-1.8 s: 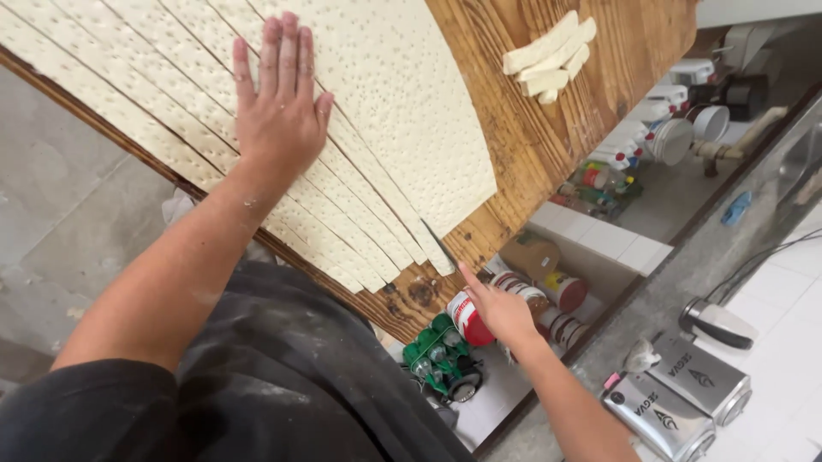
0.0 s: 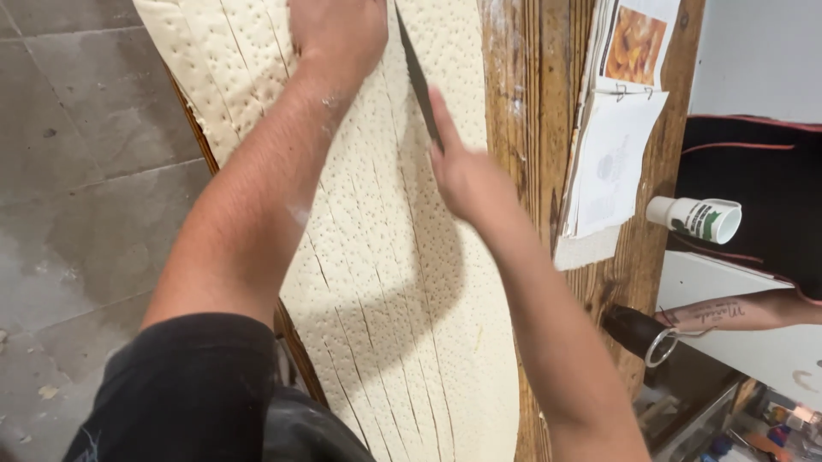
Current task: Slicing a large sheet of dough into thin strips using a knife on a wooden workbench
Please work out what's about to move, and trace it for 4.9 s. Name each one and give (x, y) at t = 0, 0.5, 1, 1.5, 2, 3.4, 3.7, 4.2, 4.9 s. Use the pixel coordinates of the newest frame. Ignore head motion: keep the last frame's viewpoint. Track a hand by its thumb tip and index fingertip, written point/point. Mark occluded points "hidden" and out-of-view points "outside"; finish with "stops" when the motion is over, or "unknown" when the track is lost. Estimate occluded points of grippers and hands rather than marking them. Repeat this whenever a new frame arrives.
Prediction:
black kitchen knife: (424, 103) (436, 168) (460, 310) (483, 460) outside (486, 318) (452, 81) outside (462, 151)
left hand: (354, 29)/(360, 31) (420, 134)/(406, 82) (456, 286)/(452, 240) (451, 347)/(455, 320) (477, 451)/(477, 413) (382, 355)/(375, 312) (400, 165)/(384, 107) outside (453, 133)/(442, 79)
right hand: (430, 146)/(444, 87) (439, 222)/(453, 174) (464, 348)/(469, 308) outside/(489, 453) outside (478, 353)/(496, 315) (446, 115)/(465, 60) (406, 46)/outside (462, 194)/(474, 151)

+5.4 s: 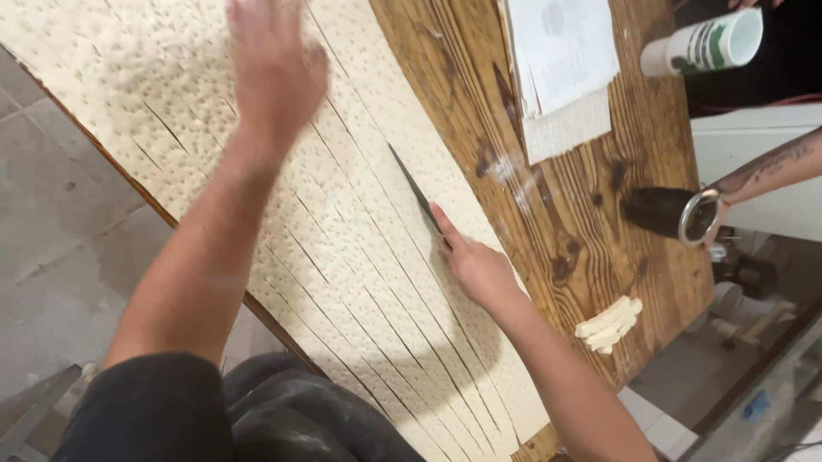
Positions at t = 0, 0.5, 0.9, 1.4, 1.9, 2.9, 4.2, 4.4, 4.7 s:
black kitchen knife: (428, 209) (497, 341) (510, 367) (530, 440) outside (511, 379) outside outside outside
left hand: (309, 61)/outside (417, 200)/(391, 183) (509, 356)/(499, 319) (507, 357)/(493, 316) (520, 416)/(537, 390) (402, 345)/(417, 302) outside outside outside
right hand: (443, 250)/(438, 203) (510, 376)/(503, 337) (522, 406)/(517, 367) outside/(538, 442) outside (504, 413)/(517, 384) outside outside (349, 55)/outside

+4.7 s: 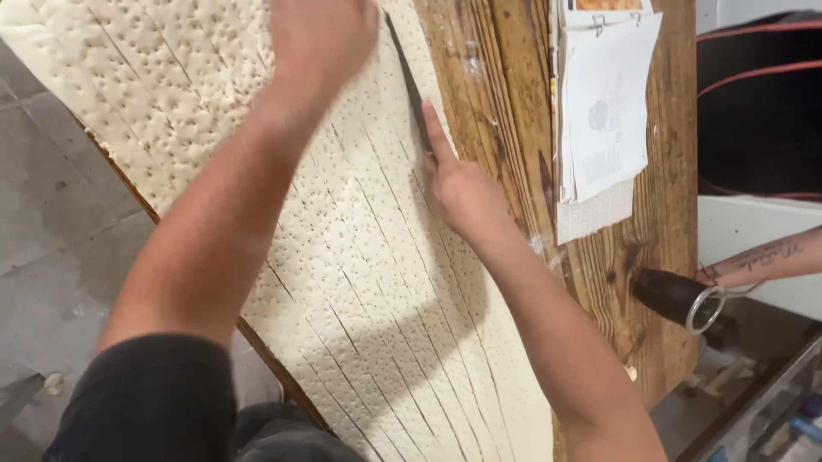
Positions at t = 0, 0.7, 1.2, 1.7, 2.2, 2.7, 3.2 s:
black kitchen knife: (417, 105) (460, 217) (505, 338) (537, 423) outside outside outside
left hand: outside/(362, 19) (443, 179)/(424, 124) (461, 266)/(473, 219) (502, 321)/(504, 277) (524, 413)/(530, 375) outside/(553, 439) outside/(562, 450)
right hand: (422, 161)/(435, 103) (468, 268)/(474, 218) (516, 377)/(514, 335) outside/(548, 430) outside outside outside

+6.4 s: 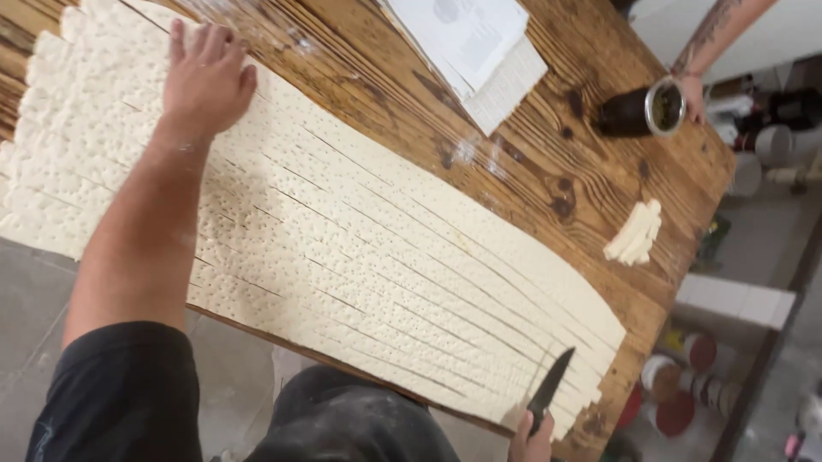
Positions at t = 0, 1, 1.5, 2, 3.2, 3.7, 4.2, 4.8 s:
black kitchen knife: (546, 391) (541, 385) (512, 290) (293, 119) (356, 148) (412, 175) (496, 231) (581, 291)
left hand: (258, 66)/(248, 38) (391, 311)/(386, 274) (353, 389)/(338, 371) (278, 299)/(269, 278) (262, 84)/(234, 59) (364, 139)/(332, 108) (457, 206)/(433, 172) (543, 269)/(536, 238)
right hand: (530, 416)/(543, 412) (526, 399)/(536, 390) (524, 330)/(523, 286) (321, 157)/(305, 110) (383, 177)/(367, 139) (452, 208)/(430, 176) (538, 264)/(509, 236) (619, 324)/(591, 295)

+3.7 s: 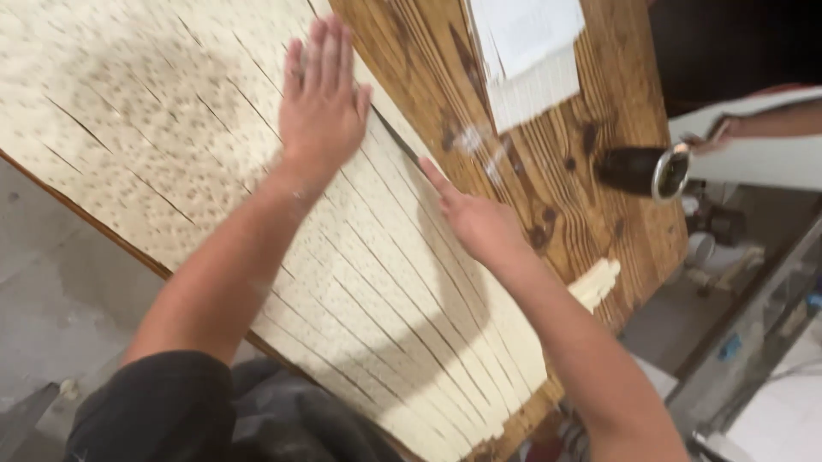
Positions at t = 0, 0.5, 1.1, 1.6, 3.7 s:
black kitchen knife: (411, 154) (476, 250) (533, 339) (562, 399) outside
left hand: (373, 87)/(347, 31) (447, 209)/(435, 160) (505, 305)/(510, 271) (526, 355)/(533, 322) outside/(12, 131)
right hand: (442, 209)/(430, 163) (508, 300)/(488, 260) (557, 384)/(542, 346) (588, 439)/(568, 403) outside

